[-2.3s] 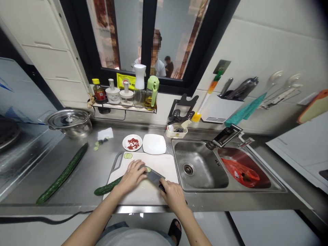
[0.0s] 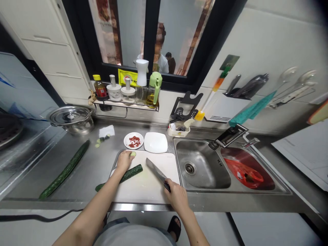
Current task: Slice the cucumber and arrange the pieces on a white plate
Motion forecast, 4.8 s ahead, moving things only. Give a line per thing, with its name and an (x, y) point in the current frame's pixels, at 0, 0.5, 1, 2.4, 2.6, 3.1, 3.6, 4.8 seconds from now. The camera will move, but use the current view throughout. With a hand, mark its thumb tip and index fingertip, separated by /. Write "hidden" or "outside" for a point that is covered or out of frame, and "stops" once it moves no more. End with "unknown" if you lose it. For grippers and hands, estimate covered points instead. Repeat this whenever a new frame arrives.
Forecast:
kitchen knife with black handle: (160, 175) (162, 175) (157, 175) (149, 177) (150, 178) (151, 181) (150, 179) (149, 179)
cucumber with a cut end: (123, 178) (123, 178) (123, 178) (120, 184) stops
left hand: (133, 155)/(132, 153) (129, 158)/(129, 155) (129, 162)/(130, 162) (139, 172)/(141, 169) stops
right hand: (167, 188)/(165, 183) (167, 185)/(166, 183) (160, 183)/(160, 184) (154, 184)/(154, 183) (155, 186)/(154, 185) (156, 189)/(156, 188) (153, 185)/(153, 184) (153, 186)/(152, 185)

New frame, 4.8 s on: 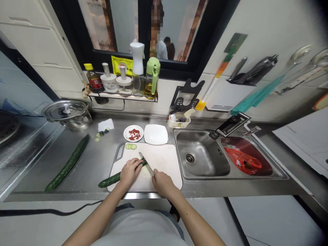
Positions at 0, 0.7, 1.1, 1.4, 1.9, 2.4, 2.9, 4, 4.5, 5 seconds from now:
right hand: (154, 177)/(154, 176) (154, 177)/(154, 176) (156, 180)/(155, 179) (156, 180)/(155, 178) (153, 176)/(152, 175) (157, 181)/(156, 180) (154, 178)/(153, 177) (155, 179)/(154, 177) (157, 183)/(155, 181) (155, 176)/(153, 175)

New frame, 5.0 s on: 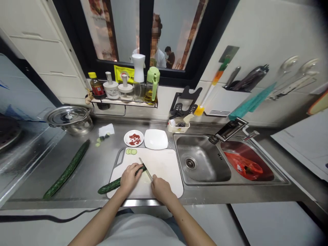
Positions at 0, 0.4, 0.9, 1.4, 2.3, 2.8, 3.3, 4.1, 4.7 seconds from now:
kitchen knife with black handle: (150, 176) (150, 176) (149, 176) (154, 182) (151, 174) (158, 168) (158, 169) (161, 174) (162, 175)
thin cucumber slice: hidden hidden hidden hidden hidden hidden (147, 159) (149, 164) (148, 169)
left hand: (141, 169)/(143, 166) (141, 169)/(143, 166) (141, 169)/(143, 166) (141, 168)/(143, 165) (142, 169)/(143, 166) (141, 168)/(141, 164) (137, 164)/(136, 159) (148, 171)/(150, 165) (146, 170)/(150, 171)
right hand: (155, 182)/(153, 180) (155, 182)/(153, 180) (155, 182)/(154, 180) (159, 189)/(158, 187) (154, 180)/(155, 179) (162, 173)/(162, 172) (163, 175)/(162, 171) (166, 181)/(165, 174) (167, 183)/(167, 176)

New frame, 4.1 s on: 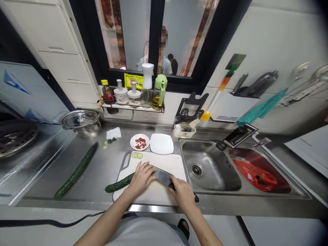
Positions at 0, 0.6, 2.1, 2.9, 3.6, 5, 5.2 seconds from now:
kitchen knife with black handle: (167, 180) (167, 181) (169, 177) (163, 174) (158, 178) (157, 180) (158, 183)
thin cucumber slice: (155, 169) (154, 174) (142, 156) stops
left hand: (154, 176)/(156, 170) (152, 175)/(156, 176) (140, 154)/(139, 154) (144, 169)/(145, 168) (146, 176)/(149, 172) stops
right hand: (172, 187)/(170, 180) (173, 189)/(172, 182) (173, 184)/(174, 183) (167, 179)/(166, 182) (163, 182)/(163, 184) (163, 186)/(162, 187) (165, 189)/(163, 189)

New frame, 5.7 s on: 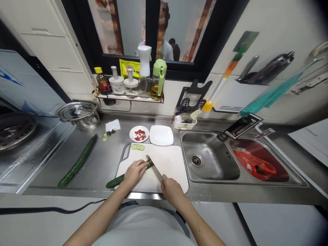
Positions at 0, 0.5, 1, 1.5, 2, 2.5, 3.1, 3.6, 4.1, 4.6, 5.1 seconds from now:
kitchen knife with black handle: (158, 174) (156, 171) (158, 175) (157, 175) (156, 173) (157, 175) (155, 173) (152, 167) (157, 175) (157, 174) (156, 172)
right hand: (165, 182)/(163, 181) (161, 177)/(160, 177) (165, 183)/(162, 181) (164, 183)/(161, 181) (161, 179)/(159, 178) (163, 182)/(160, 181) (161, 180)/(158, 178) (158, 173)/(155, 172) (164, 183)/(161, 180) (163, 181)/(160, 179) (163, 179)/(160, 177)

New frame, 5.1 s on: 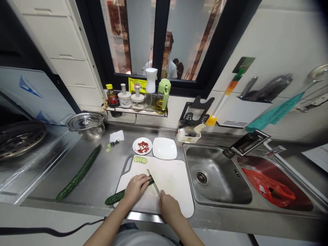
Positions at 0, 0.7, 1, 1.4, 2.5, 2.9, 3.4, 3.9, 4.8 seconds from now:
kitchen knife with black handle: (157, 189) (158, 189) (158, 190) (156, 186) (162, 187) (167, 180) (167, 184) (169, 185) (173, 187)
cucumber with a cut end: (129, 191) (126, 188) (128, 188) (129, 191) (126, 199) stops
thin cucumber slice: hidden hidden hidden hidden hidden (159, 168) (154, 171) (152, 170) (147, 161)
left hand: (148, 182)/(151, 178) (148, 181)/(151, 178) (148, 181)/(151, 178) (148, 181)/(151, 178) (147, 181)/(150, 178) (143, 175)/(144, 172) (152, 171)/(153, 166) (150, 169)/(150, 168) (144, 160)/(146, 159)
right hand: (165, 198)/(161, 195) (165, 197)/(162, 196) (165, 199)/(162, 196) (162, 194)/(159, 191) (168, 194)/(166, 194) (173, 191)/(171, 184) (173, 192)/(170, 183) (176, 196)/(174, 185) (179, 198)/(178, 191)

